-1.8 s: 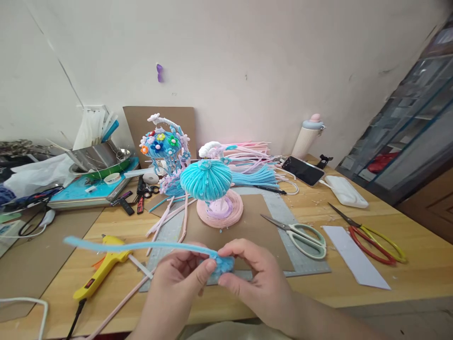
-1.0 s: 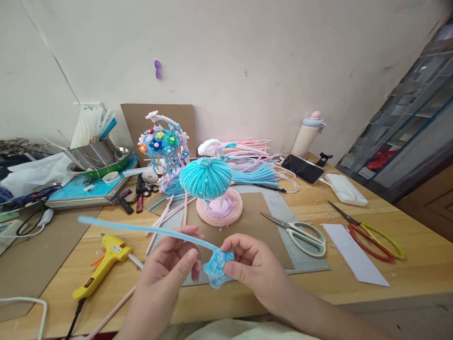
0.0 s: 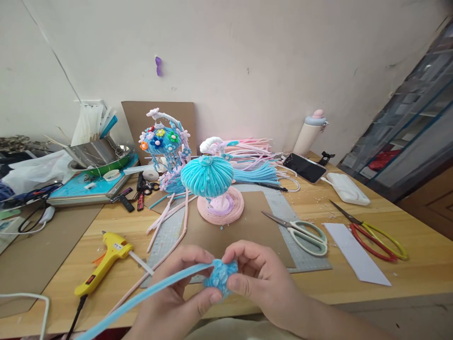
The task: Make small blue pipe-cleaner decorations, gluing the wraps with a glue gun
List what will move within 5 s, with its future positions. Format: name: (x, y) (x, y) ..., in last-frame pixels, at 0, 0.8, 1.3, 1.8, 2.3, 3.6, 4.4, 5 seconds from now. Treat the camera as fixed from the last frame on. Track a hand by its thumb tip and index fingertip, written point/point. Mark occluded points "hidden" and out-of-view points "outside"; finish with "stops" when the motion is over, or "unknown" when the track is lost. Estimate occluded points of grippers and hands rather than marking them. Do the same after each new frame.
small blue pipe-cleaner decoration with long tail: (220, 276) (221, 281) (223, 281) (224, 285) (221, 294) (214, 292) (212, 312) (214, 311)
left hand: (216, 290)/(210, 265) (208, 277)/(213, 272) (214, 290)/(216, 280) (216, 296)/(223, 293) (212, 319)/(214, 311) (202, 274)/(204, 267) (205, 303)/(207, 292) (206, 291)/(212, 286)
right hand: (225, 281)/(223, 266) (229, 283)/(226, 265) (231, 283)/(228, 265) (231, 285)/(228, 268) (226, 298)/(224, 278) (222, 295)/(218, 272) (223, 329)/(227, 279) (225, 317)/(232, 281)

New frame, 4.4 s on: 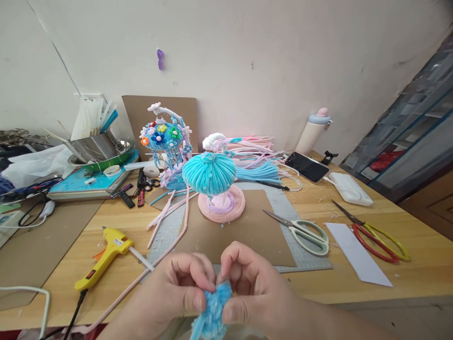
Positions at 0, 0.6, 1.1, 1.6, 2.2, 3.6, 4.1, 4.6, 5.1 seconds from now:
small blue pipe-cleaner decoration with long tail: (214, 311) (216, 310) (249, 264) (214, 292) (203, 257) (224, 232) (218, 243) (218, 240) (222, 236)
yellow hot glue gun: (108, 254) (108, 254) (108, 254) (108, 254) (108, 254) hidden (145, 256) (153, 272) (163, 260)
left hand: (207, 302)/(208, 291) (208, 289)/(214, 284) (158, 258)/(171, 242) (211, 301)/(207, 284) (194, 264)/(190, 250) unknown
right hand: (226, 329)/(229, 278) (227, 316)/(234, 279) (258, 274)/(269, 264) unknown

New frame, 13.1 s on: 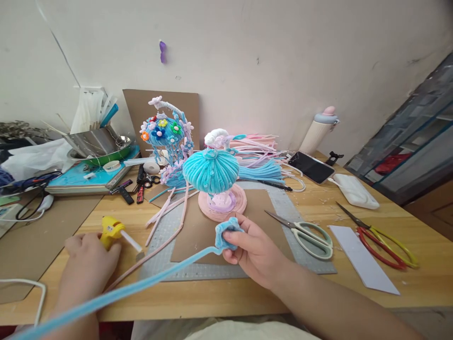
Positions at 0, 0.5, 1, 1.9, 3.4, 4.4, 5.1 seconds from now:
small blue pipe-cleaner decoration with long tail: (224, 236) (223, 242) (222, 249) (219, 259) (221, 274) (206, 255) (207, 255)
yellow hot glue gun: (110, 231) (110, 243) stops
left hand: (114, 238)/(108, 241) (203, 263)/(196, 249) (201, 259)/(199, 264) (202, 253)/(199, 256) (206, 274)/(211, 252) (209, 264)/(204, 259) (206, 263)/(205, 263)
right hand: (224, 234)/(229, 228) (222, 242)/(230, 236) (221, 250)/(228, 240) (216, 261)/(226, 249) (224, 279)/(220, 279) (218, 252)/(215, 249) (217, 257)/(212, 250)

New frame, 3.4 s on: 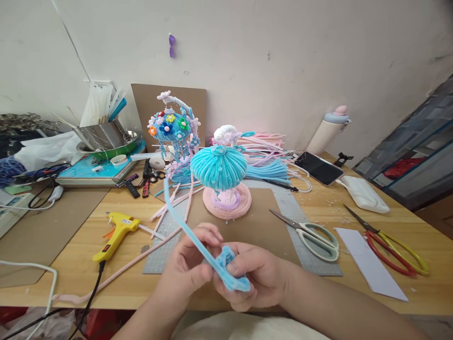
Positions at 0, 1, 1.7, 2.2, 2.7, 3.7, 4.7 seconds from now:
small blue pipe-cleaner decoration with long tail: (228, 269) (212, 250) (213, 250) (213, 253) (213, 248) (218, 244) (214, 267)
left hand: (214, 268)/(218, 247) (214, 259)/(209, 254) (211, 258)/(211, 257) (207, 264)/(215, 265) (218, 255)/(209, 260) (196, 243)/(196, 241) (192, 262)/(198, 264)
right hand: (230, 274)/(226, 274) (224, 247)/(222, 244) (223, 252)/(218, 245) (226, 257)/(221, 252) (224, 254)/(216, 238) (214, 261)/(214, 237) (215, 291)/(213, 250)

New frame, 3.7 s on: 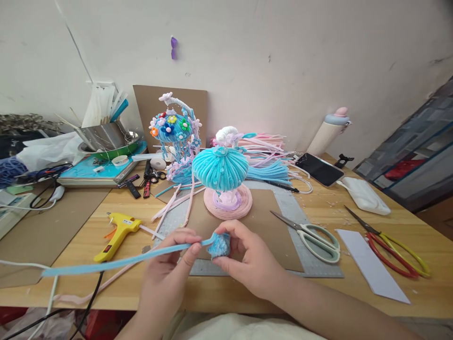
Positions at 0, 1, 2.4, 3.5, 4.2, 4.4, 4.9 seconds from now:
small blue pipe-cleaner decoration with long tail: (219, 245) (216, 268) (218, 271) (216, 280) stops
left hand: (198, 244)/(198, 242) (194, 263)/(200, 265) (189, 274)/(190, 275) (192, 283)/(195, 285) (191, 287)/(193, 290) (192, 288)/(194, 290) (199, 293)/(207, 293)
right hand: (216, 262)/(216, 237) (218, 292)/(215, 251) (219, 302)/(215, 254) (216, 307)/(207, 266) (221, 305)/(211, 278) (222, 305)/(213, 284) (220, 298)/(215, 278)

